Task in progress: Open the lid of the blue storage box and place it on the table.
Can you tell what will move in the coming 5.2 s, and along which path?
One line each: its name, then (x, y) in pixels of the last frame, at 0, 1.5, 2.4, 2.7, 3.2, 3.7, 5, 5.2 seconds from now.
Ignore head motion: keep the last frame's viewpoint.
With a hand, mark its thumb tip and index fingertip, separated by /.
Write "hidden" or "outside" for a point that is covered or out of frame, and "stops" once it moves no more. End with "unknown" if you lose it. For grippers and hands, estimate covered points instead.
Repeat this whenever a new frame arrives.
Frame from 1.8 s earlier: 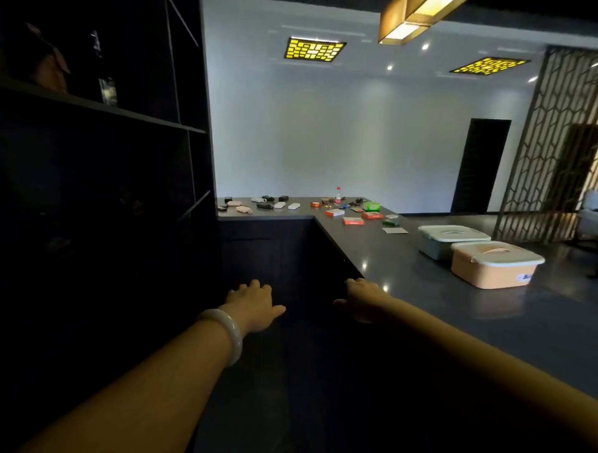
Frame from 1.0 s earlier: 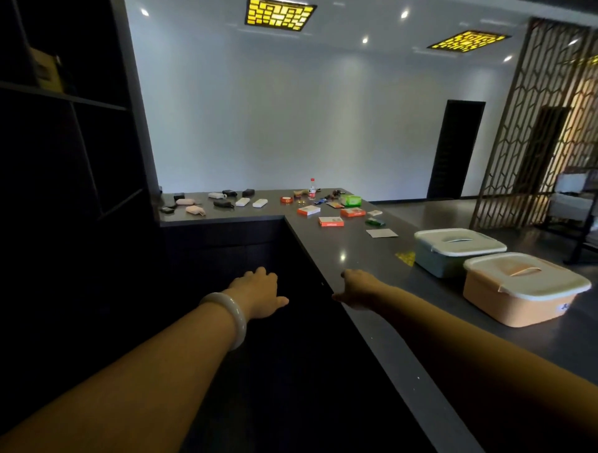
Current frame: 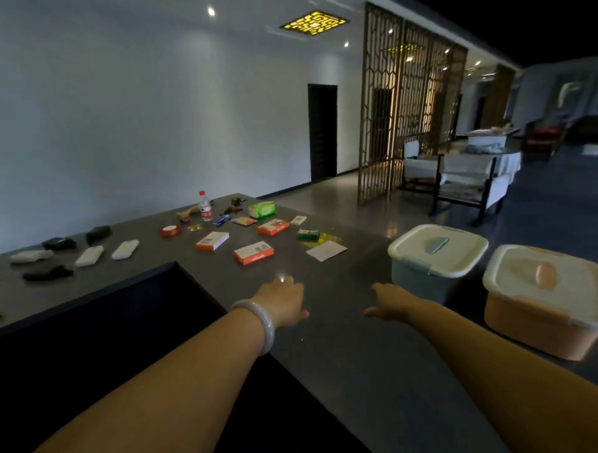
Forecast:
blue storage box: (432, 276) (424, 281) (370, 295) (332, 294) (260, 296) (252, 282) stops
cream lid with blue handle: (437, 248) (435, 249) (381, 264) (342, 265) (272, 268) (267, 270) stops
left hand: (309, 311)/(296, 291) (413, 235)/(410, 229) (354, 249)/(354, 240) (319, 249)/(320, 240) (254, 253)/(260, 247) (248, 253)/(258, 241) (255, 260)/(266, 255) (272, 252)/(281, 245)
right hand: (362, 311)/(374, 286) (455, 252)/(478, 254) (416, 270)/(417, 280) (373, 272)/(373, 280) (293, 274)/(294, 278) (265, 272)/(276, 267) (239, 287)/(245, 278) (262, 271)/(267, 266)

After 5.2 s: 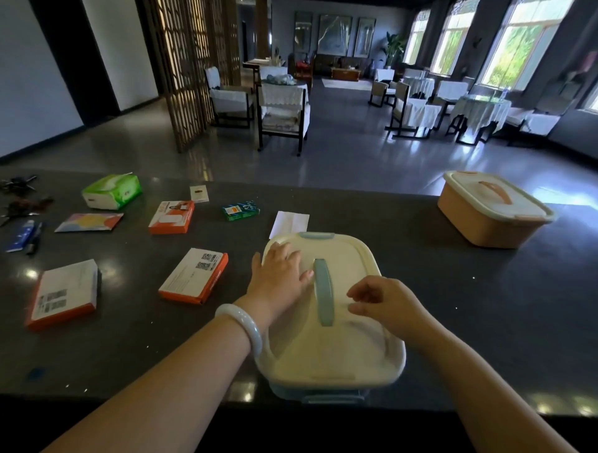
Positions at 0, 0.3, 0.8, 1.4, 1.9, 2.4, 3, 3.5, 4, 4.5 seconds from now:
cream lid with blue handle: (325, 301) (325, 301) (325, 301) (325, 301) (323, 303) (325, 300) (445, 275) (437, 331) (432, 333) (452, 310)
left hand: (312, 267)/(301, 248) (317, 267)/(305, 240) (312, 265)/(302, 243) (312, 266)/(303, 244) (306, 258)/(293, 233) (292, 284)/(266, 259) (436, 265)/(402, 228) (444, 322)/(410, 289) (443, 322)/(410, 294) (408, 273)/(394, 251)
right hand: (346, 309)/(346, 296) (331, 246)/(335, 232) (319, 231)/(318, 239) (319, 235)/(323, 228) (363, 296)/(387, 272) (371, 298)/(384, 282) (512, 279)/(522, 261) (498, 334)/(507, 324) (498, 329)/(513, 321) (430, 292)/(435, 272)

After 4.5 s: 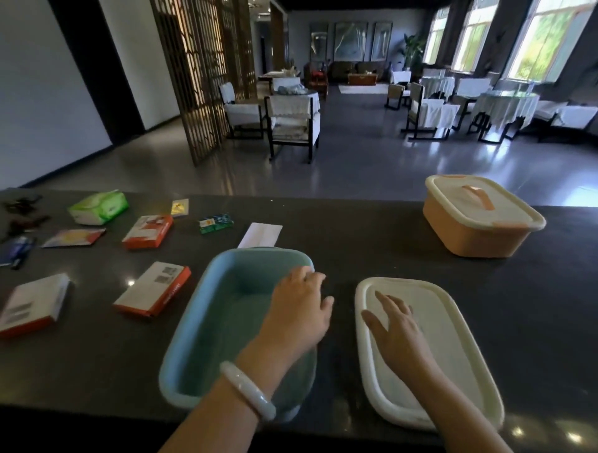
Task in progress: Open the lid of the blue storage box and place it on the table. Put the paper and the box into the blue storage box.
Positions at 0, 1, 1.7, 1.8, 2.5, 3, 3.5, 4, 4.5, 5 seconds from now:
blue storage box: (241, 332) (275, 332) (307, 337) stops
white sheet of paper: (261, 236) (261, 236) (261, 236) (261, 236) (261, 236) (262, 243) (258, 250) (258, 250) (245, 240) (197, 228)
left hand: (332, 291)/(324, 267) (203, 305)/(194, 276) (177, 270)/(180, 261) (173, 265)/(176, 256) (208, 246)/(210, 236) (215, 259)/(214, 236) (214, 258)/(214, 235) (213, 257)/(213, 235) (211, 256)/(213, 236) (180, 214)/(189, 219)
right hand: (363, 310)/(378, 288) (287, 319)/(311, 294) (257, 256)/(269, 244) (245, 244)/(257, 235) (233, 229)/(258, 226) (251, 238)/(280, 229) (248, 247)/(283, 233) (248, 248)/(269, 242) (238, 236)/(251, 228) (190, 226)/(193, 215)

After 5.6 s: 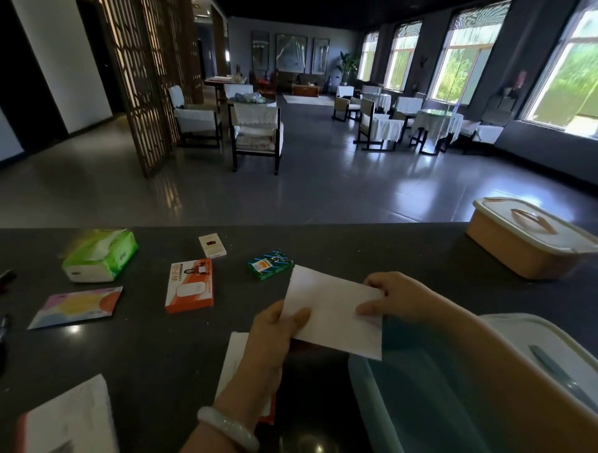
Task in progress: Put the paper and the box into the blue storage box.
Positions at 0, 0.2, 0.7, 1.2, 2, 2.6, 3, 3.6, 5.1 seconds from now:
white sheet of paper: (334, 312) (363, 316) (439, 347) (414, 383) (407, 393) (408, 394) (408, 388) (415, 404) (415, 404)
white and orange box with QR codes: (243, 374) (243, 374) (243, 374) (243, 374) (243, 374) (243, 374) (243, 374) (243, 374) (239, 352)
left hand: (307, 310)/(310, 303) (332, 319)/(334, 309) (370, 345)/(363, 334) (373, 360)/(356, 333) (371, 362)/(354, 335) (371, 362)/(354, 336) (371, 362)/(354, 336) (371, 361)/(354, 337) (207, 397)/(184, 367)
right hand: (352, 310)/(358, 300) (384, 314)/(383, 306) (455, 340)/(440, 326) (427, 373)/(417, 367) (410, 381)/(415, 353) (404, 400)/(397, 362) (403, 390)/(397, 357) (407, 370)/(399, 350) (221, 374)/(267, 322)

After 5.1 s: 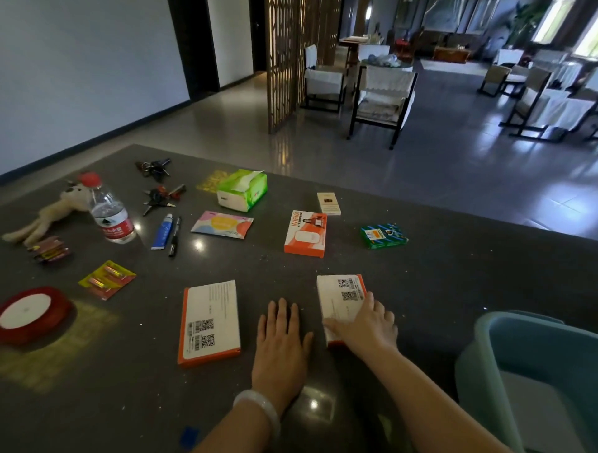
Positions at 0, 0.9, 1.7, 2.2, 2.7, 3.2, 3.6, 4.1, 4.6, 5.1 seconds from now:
white and orange box with QR codes: (343, 306) (327, 303) (548, 285) outside (526, 405) (514, 401) (510, 402) (509, 401) (517, 422) (517, 422)
white and orange box with QR codes: (209, 321) (198, 322) (380, 280) (523, 317) (508, 322) (509, 322) (506, 321) (502, 319) (552, 335) (553, 381)
left hand: (310, 332)/(295, 300) (246, 323)/(201, 288) (405, 300)/(360, 249) (550, 359)/(511, 287) (535, 360)/(498, 294) (530, 359)/(501, 292) (530, 358)/(501, 293) (528, 360)/(498, 294) (587, 387)/(555, 306) (558, 421)/(567, 344)
right hand: (325, 318)/(375, 290) (312, 338)/(354, 287) (508, 323)/(584, 277) outside (545, 445)/(527, 363) (531, 445)/(522, 354) (529, 444)/(516, 355) (531, 449)/(522, 353) outside outside

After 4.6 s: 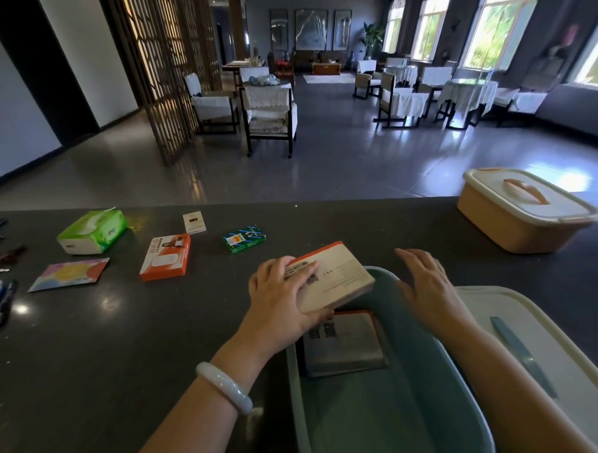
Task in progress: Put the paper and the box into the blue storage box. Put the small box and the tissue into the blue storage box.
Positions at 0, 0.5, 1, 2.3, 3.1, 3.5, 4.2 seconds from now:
white and orange box with QR codes: (327, 279) (356, 313) (356, 328) (352, 330) (339, 324) stops
left hand: (331, 309)/(316, 257) (347, 342)/(347, 282) (335, 344)/(339, 298) (329, 332)/(338, 296) (286, 283)/(276, 270) (177, 308)/(165, 299) (156, 311)/(130, 291)
right hand: (396, 280)/(397, 246) (389, 295)/(390, 266) (389, 294)/(391, 265) (395, 301)/(393, 268) (381, 297)/(387, 267) (269, 263)/(275, 245) (160, 281)/(157, 256)

